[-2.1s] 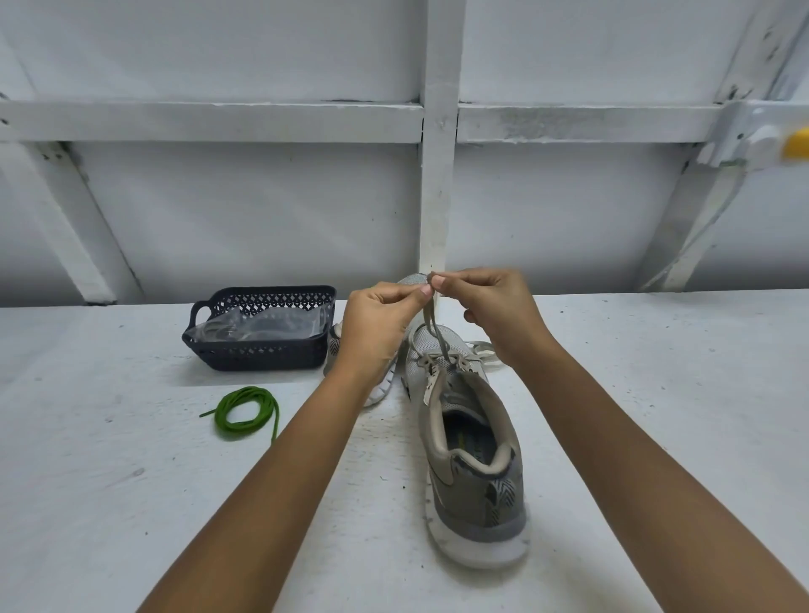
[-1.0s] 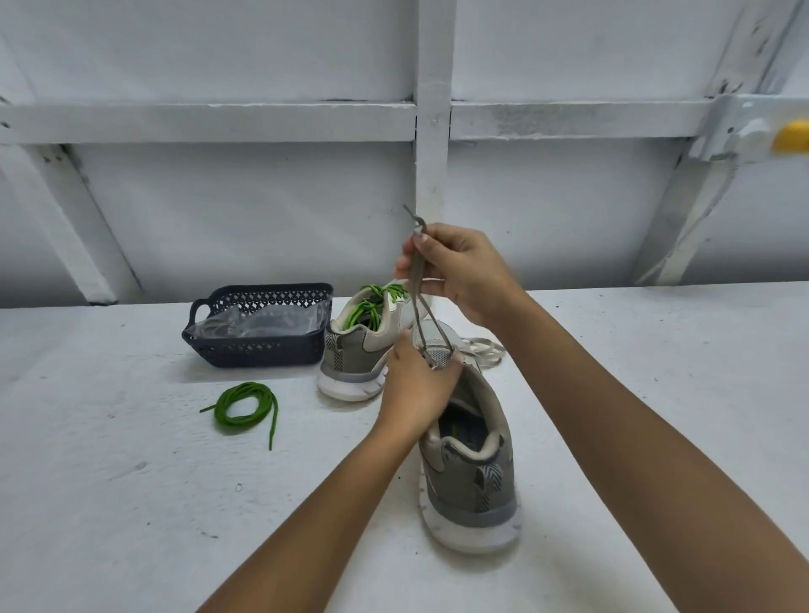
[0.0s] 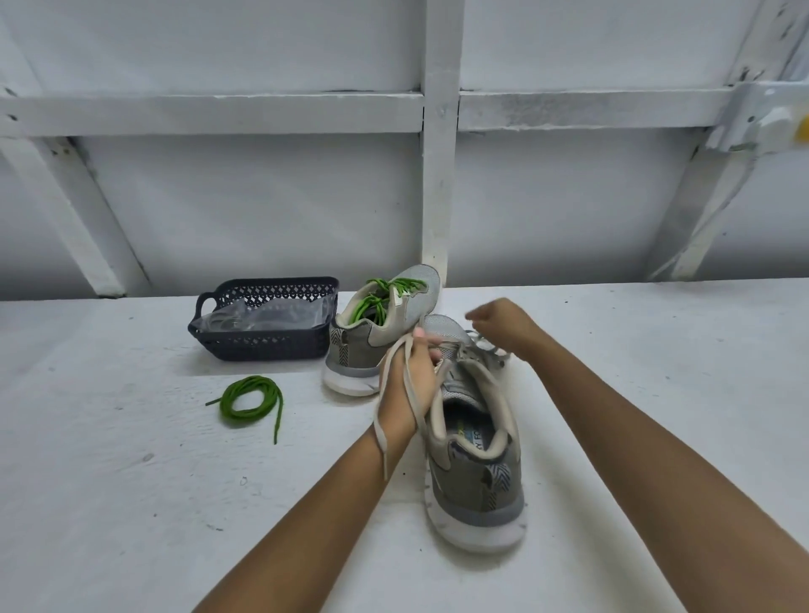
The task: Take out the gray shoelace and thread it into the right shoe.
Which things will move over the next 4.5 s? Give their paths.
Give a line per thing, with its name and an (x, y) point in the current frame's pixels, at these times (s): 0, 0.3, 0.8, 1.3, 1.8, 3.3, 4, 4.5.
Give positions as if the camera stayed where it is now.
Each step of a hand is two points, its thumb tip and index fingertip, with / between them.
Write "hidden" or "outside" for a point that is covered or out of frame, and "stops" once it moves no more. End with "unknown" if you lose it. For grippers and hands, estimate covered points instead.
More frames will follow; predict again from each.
gray shoelace: (436, 346) (434, 348) (455, 342) (457, 353) (460, 353) (457, 325) (424, 378) (418, 343)
left hand: (414, 324)/(446, 346) (416, 325)/(445, 348) (413, 326)/(439, 350) (417, 329)/(439, 348) (416, 330)/(439, 348) (470, 350)/(427, 327) (438, 312)/(448, 319) (469, 353)/(430, 332)
right hand: (477, 323)/(464, 317) (481, 337)/(483, 343) (446, 232)/(427, 231) (477, 318)/(470, 324) (492, 350)/(475, 356) (422, 258)/(416, 282) (432, 348)/(440, 358) (412, 269)/(408, 297)

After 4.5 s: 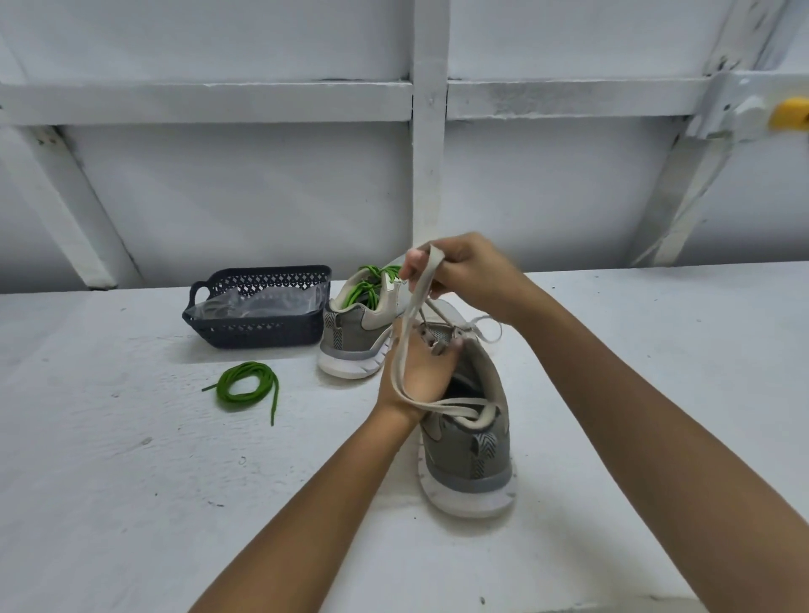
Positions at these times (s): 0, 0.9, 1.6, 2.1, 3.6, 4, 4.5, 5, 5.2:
gray shoelace: (411, 322) (425, 362) (447, 340) (451, 343) (435, 387) (430, 396) stops
left hand: (460, 334)/(422, 315) (424, 281)/(438, 296) (454, 341)/(439, 366) (477, 332)/(444, 369) (438, 310)/(438, 311) (443, 324)/(449, 328) (424, 312)/(427, 322) (424, 308)/(438, 311) (430, 313)/(446, 313)
right hand: (404, 251)/(400, 278) (426, 329)/(439, 332) (421, 263)/(413, 278) (418, 262)/(411, 281) (447, 322)/(448, 341) (437, 327)/(441, 358) (459, 337)/(447, 348) (444, 332)/(456, 365) (441, 341)/(463, 374)

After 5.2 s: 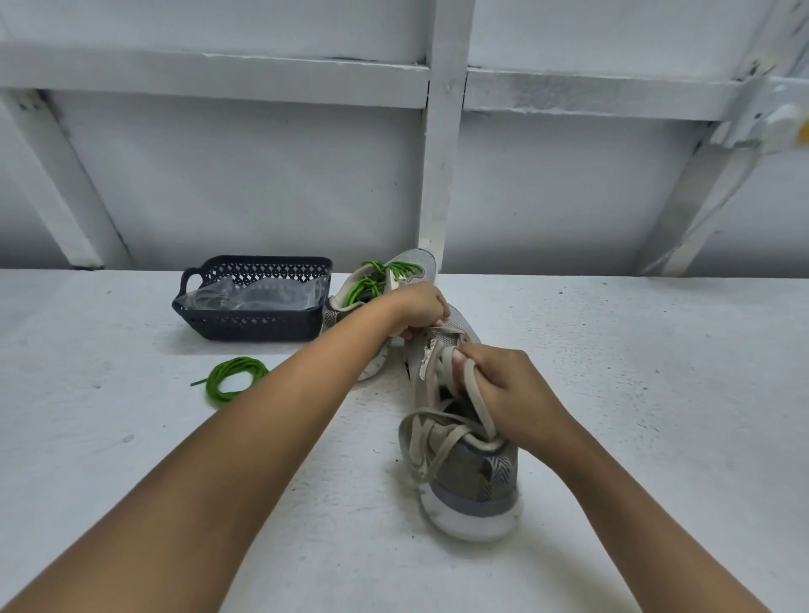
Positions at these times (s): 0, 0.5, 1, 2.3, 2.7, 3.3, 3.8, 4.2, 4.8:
gray shoelace: (436, 411) (434, 408) (433, 408) (443, 361) (393, 345) (385, 330) (453, 335) (472, 344) (429, 354)
left hand: (435, 315)/(451, 316) (425, 313)/(428, 323) (418, 308)/(442, 303) (450, 298)/(447, 304) (342, 186)/(362, 211) (371, 154)/(374, 171) (430, 333)/(426, 340) (482, 421)/(474, 405) (407, 349)/(394, 353)
right hand: (449, 351)/(471, 387) (447, 351)/(460, 384) (448, 344)/(467, 377) (469, 237)/(447, 247) (410, 331)/(378, 327) (358, 250)/(353, 284) (522, 208)/(503, 223) (503, 253)/(482, 265) (484, 269)/(465, 286)

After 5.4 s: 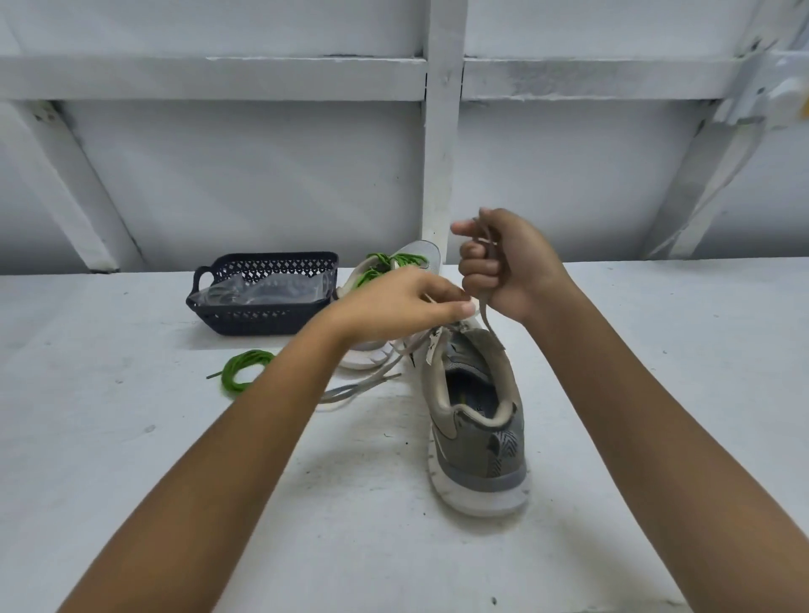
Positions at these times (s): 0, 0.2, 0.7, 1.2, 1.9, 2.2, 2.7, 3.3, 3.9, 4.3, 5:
gray shoelace: (423, 341) (437, 337) (431, 322) (462, 311) (463, 319) (466, 316) (461, 313) (433, 326) (466, 324) (443, 326) (436, 348)
left hand: (475, 306)/(470, 317) (506, 314)/(497, 321) (477, 244)/(476, 252) (463, 325)/(455, 327) (452, 322)/(459, 328) (459, 328)/(464, 330) (466, 330)/(468, 334) (375, 248)/(379, 251) (457, 324)/(440, 334) (448, 309)/(444, 323) (454, 312)/(442, 333)
right hand: (476, 215)/(458, 230) (487, 214)/(467, 221) (454, 287)/(449, 289) (477, 315)/(476, 309) (478, 316)/(479, 317) (476, 317)/(477, 320) (464, 319)/(465, 329) (498, 315)/(492, 320) (523, 308)/(509, 315) (523, 311)/(510, 313) (481, 320)/(481, 322)

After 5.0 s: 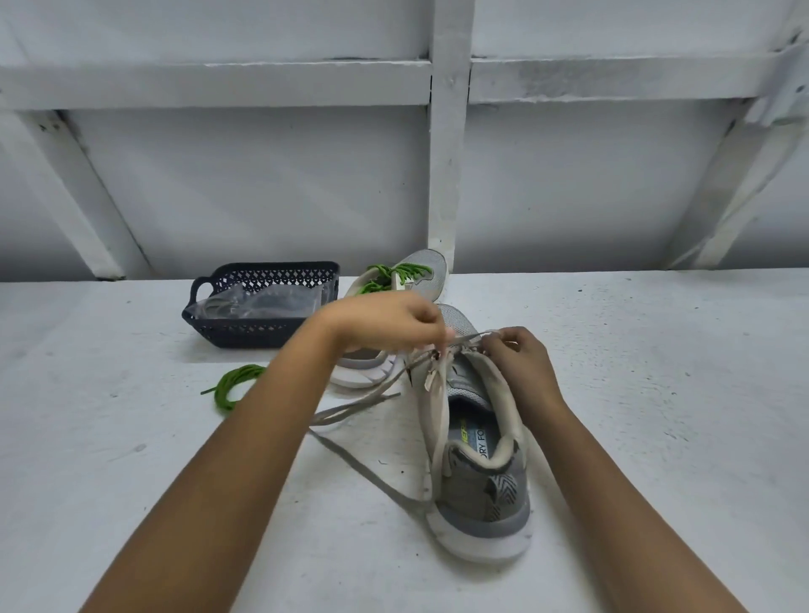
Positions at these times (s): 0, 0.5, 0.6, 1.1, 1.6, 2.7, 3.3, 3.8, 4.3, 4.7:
gray shoelace: (436, 369) (437, 376) (437, 376) (434, 384) (430, 408) (459, 409) (411, 398) (425, 358) (447, 368) (446, 352)
left hand: (454, 334)/(442, 355) (456, 344)/(443, 348) (455, 347)/(446, 349) (454, 333)/(453, 338) (486, 353)/(489, 361) (411, 344)/(412, 357) (427, 247)/(460, 248) (433, 306)/(455, 333) (425, 304)/(444, 326) (406, 348)/(429, 345)
right hand: (486, 338)/(485, 341) (486, 343)/(476, 329) (485, 341)/(481, 331) (492, 343)/(483, 346) (484, 347)/(473, 345) (493, 330)/(475, 329) (374, 345)/(404, 369) (496, 204)/(478, 218) (433, 263)/(431, 270) (486, 252)/(480, 255)

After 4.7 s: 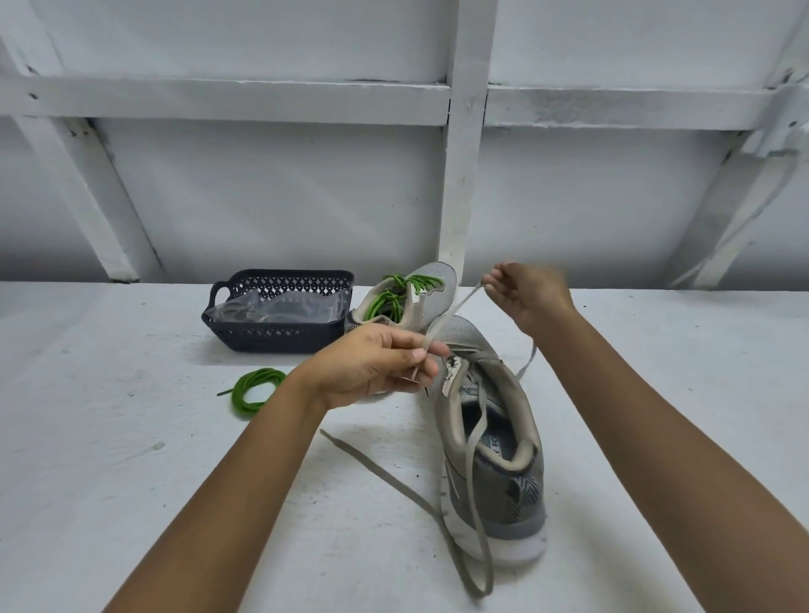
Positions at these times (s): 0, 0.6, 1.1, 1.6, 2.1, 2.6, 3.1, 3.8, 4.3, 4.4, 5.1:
gray shoelace: (461, 360) (474, 385) (475, 387) (475, 386) (475, 384) (474, 386) (471, 376) (471, 377) (473, 378) (479, 381) (473, 395)
left hand: (425, 354)/(448, 352) (435, 337)/(437, 338) (430, 332)/(434, 333) (433, 332)/(437, 333) (429, 338)/(431, 339) (479, 327)/(456, 369) (453, 366)/(446, 330) (453, 375)/(442, 335) (444, 378)/(441, 339) stops
right hand: (500, 266)/(495, 268) (459, 352)/(448, 356) (457, 355)/(449, 356) (458, 357)/(447, 357) (454, 355)/(445, 355) (458, 354)/(457, 364) (518, 307)/(526, 314) (472, 337)/(474, 346) (484, 345)/(496, 360) (517, 350)/(539, 353) (456, 360)/(458, 365)

